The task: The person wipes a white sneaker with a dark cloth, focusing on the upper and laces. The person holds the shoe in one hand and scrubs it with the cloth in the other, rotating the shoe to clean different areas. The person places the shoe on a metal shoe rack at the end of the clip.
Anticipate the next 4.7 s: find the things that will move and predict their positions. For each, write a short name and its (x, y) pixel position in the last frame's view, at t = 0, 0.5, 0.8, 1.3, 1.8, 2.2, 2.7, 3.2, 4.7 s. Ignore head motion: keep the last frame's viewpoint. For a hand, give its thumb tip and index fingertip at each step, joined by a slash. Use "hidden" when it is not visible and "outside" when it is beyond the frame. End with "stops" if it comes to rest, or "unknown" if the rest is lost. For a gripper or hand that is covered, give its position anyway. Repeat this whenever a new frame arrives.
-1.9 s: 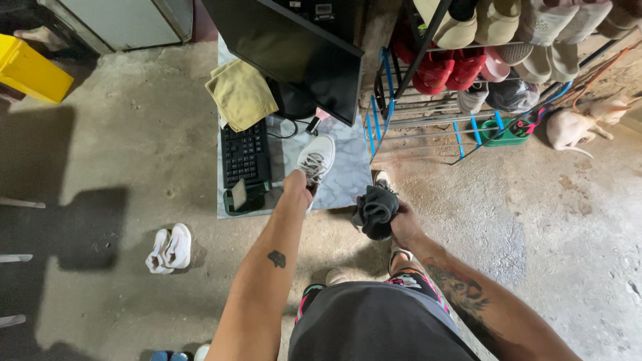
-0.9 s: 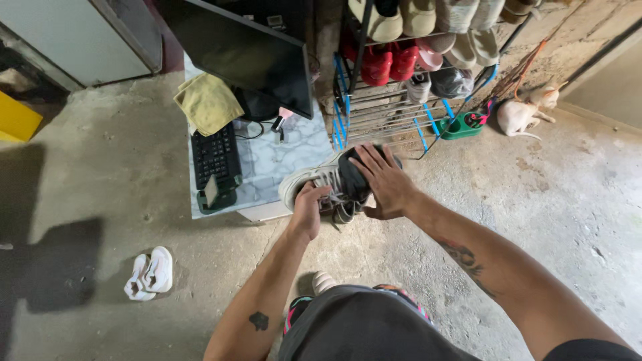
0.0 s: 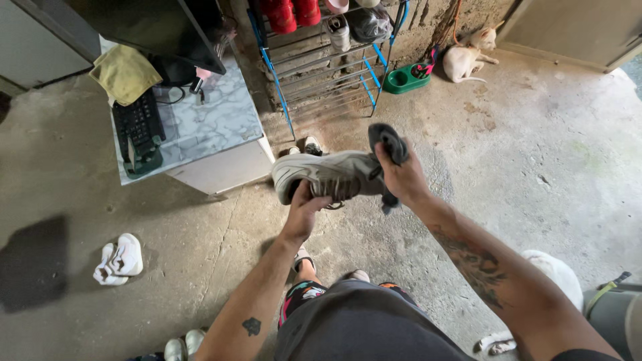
white lace-up sneaker: (329, 175) (287, 174) (292, 171) (309, 162) (313, 166) (317, 162) (326, 154) (331, 164) (311, 115)
dark cloth: (388, 152) (328, 171) (342, 166) (344, 150) (347, 154) (348, 147) (352, 131) (359, 161) (322, 163)
left hand: (329, 200)/(326, 173) (321, 210)/(319, 170) (336, 211)/(335, 173) (312, 186)/(311, 148) (308, 181)/(313, 156) (306, 177)/(316, 146) (313, 168)/(318, 143) (321, 179)/(329, 153) (273, 153)/(301, 138)
right hand: (377, 148)/(385, 146) (348, 187)/(336, 162) (324, 177)/(314, 160) (353, 164)/(353, 146) (364, 178)/(349, 150) (364, 165)/(359, 138) (361, 160)/(356, 132) (363, 155)/(361, 133) (323, 182)/(324, 152)

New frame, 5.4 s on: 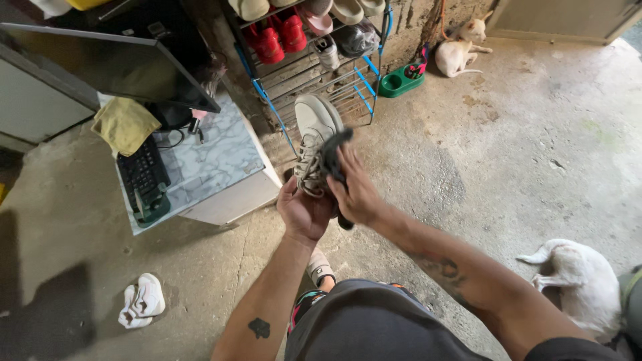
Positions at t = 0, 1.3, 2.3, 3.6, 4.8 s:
white lace-up sneaker: (314, 142) (344, 190) (325, 187) (373, 159) (338, 189)
dark cloth: (335, 165) (374, 166) (358, 170) (416, 166) (369, 209)
left hand: (294, 176)/(322, 166) (350, 219)/(356, 185) (327, 204)/(337, 191) (358, 173)/(366, 155) (378, 238)/(381, 204)
right hand: (330, 173)/(341, 139) (397, 206)/(365, 154) (360, 195)/(343, 167) (413, 185)/(417, 162) (365, 196)/(357, 183)

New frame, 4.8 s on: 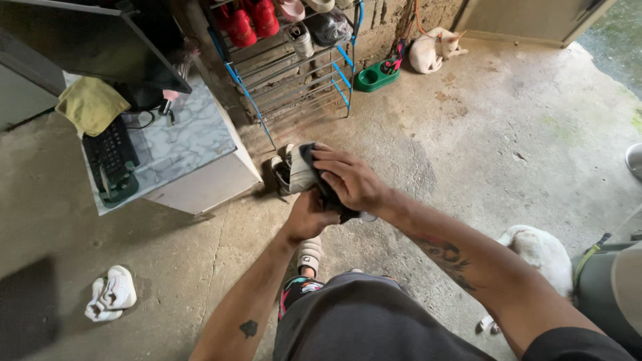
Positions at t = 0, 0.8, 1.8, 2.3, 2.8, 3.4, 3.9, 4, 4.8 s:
white lace-up sneaker: (301, 170) (328, 242) (296, 182) (267, 177) (266, 184) (273, 165) (284, 147) (283, 143) (269, 134)
dark cloth: (329, 188) (315, 191) (319, 195) (306, 190) (316, 192) (324, 170) (322, 160) (322, 158) (303, 152)
left hand: (339, 217)/(343, 186) (324, 232)/(327, 209) (304, 228)/(312, 202) (303, 212)/(305, 203) (306, 223)/(304, 203) (295, 210)/(303, 193) (299, 190)/(301, 176) (301, 183)/(301, 169) (286, 159)/(289, 157)
right hand: (326, 176)/(318, 163) (323, 209)/(303, 167) (326, 201)/(309, 172) (319, 197)/(288, 167) (320, 210)/(298, 157) (328, 185)/(312, 135) (332, 171)/(321, 139) (330, 167)/(320, 137) (311, 162)/(300, 138)

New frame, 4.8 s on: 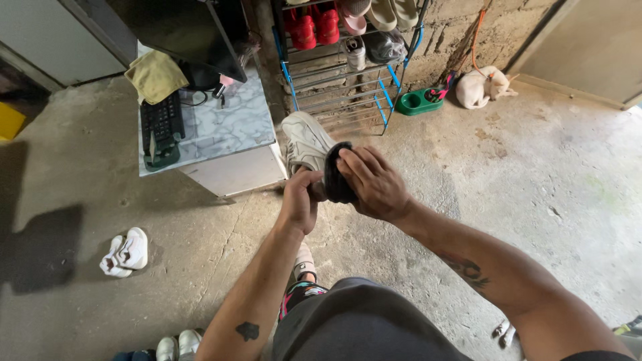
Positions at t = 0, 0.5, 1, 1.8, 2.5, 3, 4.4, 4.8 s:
white lace-up sneaker: (308, 147) (283, 138) (256, 154) (236, 141) (244, 141) (227, 119) (236, 162) (216, 179)
dark cloth: (338, 173) (342, 197) (341, 163) (309, 185) (271, 113) (253, 144) (276, 146) (254, 180)
left hand: (319, 175)/(322, 173) (294, 175)/(294, 145) (256, 177)/(264, 157) (227, 160)/(242, 146) (240, 170)/(252, 163) (241, 160)/(251, 152) (221, 184)/(216, 183) (215, 182)/(215, 189)
right hand: (343, 184)/(339, 159) (351, 193)/(346, 182) (344, 164)/(345, 147) (308, 179)/(308, 172) (276, 103)/(283, 93) (253, 149)/(253, 128) (279, 146)/(281, 135) (262, 198)/(246, 170)

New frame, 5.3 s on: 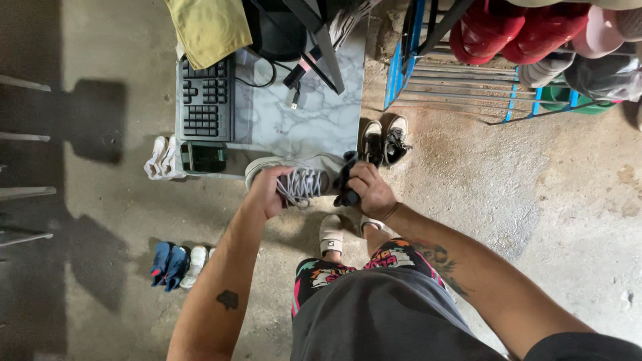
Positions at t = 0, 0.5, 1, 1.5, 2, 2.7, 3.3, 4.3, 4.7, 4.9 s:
white lace-up sneaker: (304, 179) (285, 174) (288, 153) (276, 146) (323, 149) (319, 136) (311, 136) (466, 182) (461, 157) (456, 143)
dark cloth: (347, 180) (312, 167) (388, 152) (299, 151) (369, 167) (349, 167) (334, 152) (475, 239) (480, 189) (483, 174)
left hand: (291, 167)/(302, 170) (317, 196)/(323, 192) (287, 175)/(296, 162) (313, 186)/(322, 171) (330, 188)/(337, 174) (339, 184)/(340, 173) (338, 182)/(345, 162) (437, 176)/(454, 174) (456, 168)/(464, 166) (453, 156)/(458, 153)
right hand: (346, 200)/(349, 184) (309, 185)/(305, 161) (388, 156)/(389, 141) (287, 194)/(266, 158) (366, 182)/(364, 160) (347, 183)/(344, 165) (322, 202)/(303, 171) (464, 229)/(491, 207) (472, 190)/(488, 164) (473, 175)/(491, 148)

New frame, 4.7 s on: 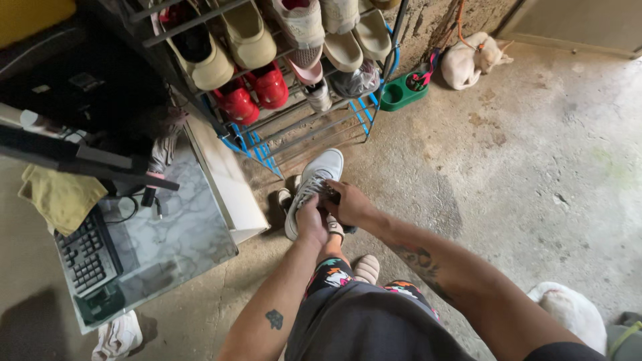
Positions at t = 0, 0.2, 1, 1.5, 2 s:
white lace-up sneaker: (315, 185) (307, 177) (299, 149) (309, 140) (294, 136)
dark cloth: (334, 201) (328, 189) (325, 153) hidden hidden
left hand: (315, 195)/(322, 190) (311, 188)/(315, 183) (267, 124)/(271, 116) (274, 110)/(281, 98) (277, 139)/(273, 142)
right hand: (327, 205)/(327, 180) (320, 195)/(320, 168) (322, 156)/(327, 126) (322, 136)/(321, 108) (321, 120)/(321, 116)

